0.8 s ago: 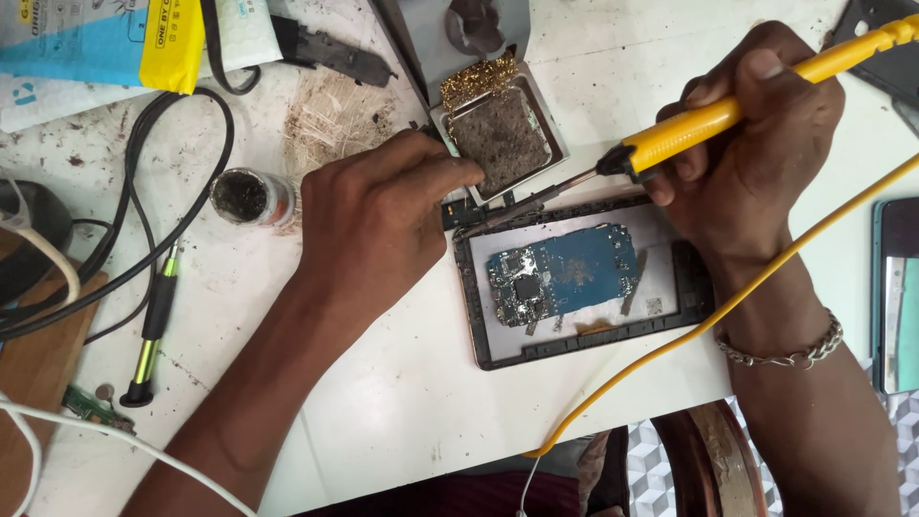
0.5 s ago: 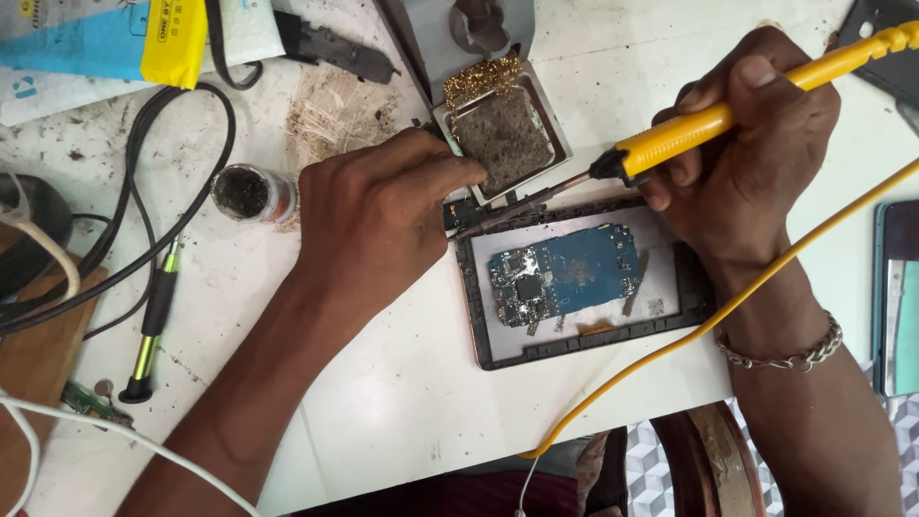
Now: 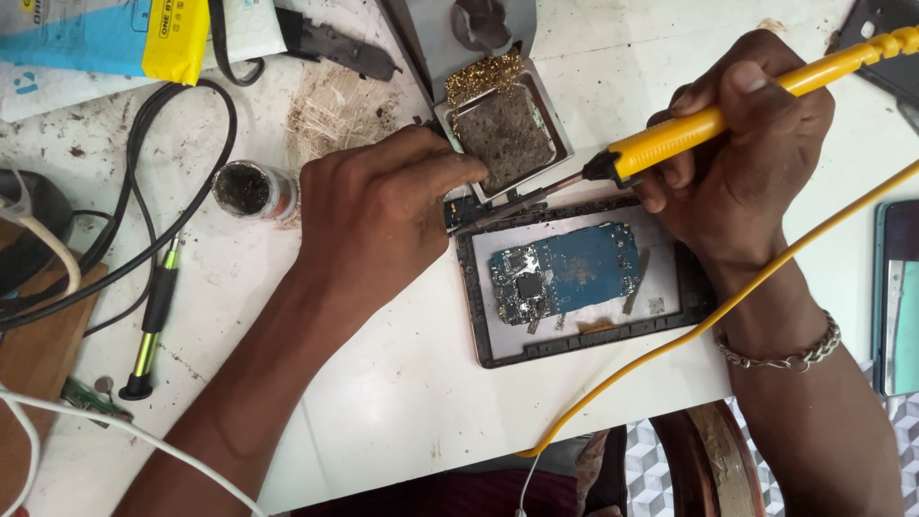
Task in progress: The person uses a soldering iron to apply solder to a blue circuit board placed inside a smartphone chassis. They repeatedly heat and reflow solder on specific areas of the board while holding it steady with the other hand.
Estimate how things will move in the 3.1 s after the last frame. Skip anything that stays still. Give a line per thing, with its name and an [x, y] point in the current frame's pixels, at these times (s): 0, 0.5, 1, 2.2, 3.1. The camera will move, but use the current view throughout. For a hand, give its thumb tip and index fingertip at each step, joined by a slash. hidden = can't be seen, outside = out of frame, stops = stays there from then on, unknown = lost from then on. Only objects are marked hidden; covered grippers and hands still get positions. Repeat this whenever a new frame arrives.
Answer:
yellow soldering iron: [675, 138] [749, 108] [774, 103] [771, 99] [776, 138]
metal soldering stand with sponge and brass wool: [488, 86] [488, 86] [488, 86] [491, 74] [465, 29]
small black plastic phone part: [465, 211] [465, 211] [465, 211] [481, 199] [456, 156]
left hand: [442, 181]/[479, 171] [429, 157]/[456, 139] [416, 135]/[437, 93] [474, 195]/[469, 82] [432, 149]/[435, 112]
right hand: [753, 57]/[719, 123] [883, 60]/[794, 114] [913, 73]/[814, 117] [914, 65]/[813, 104] [899, 48]/[823, 125]

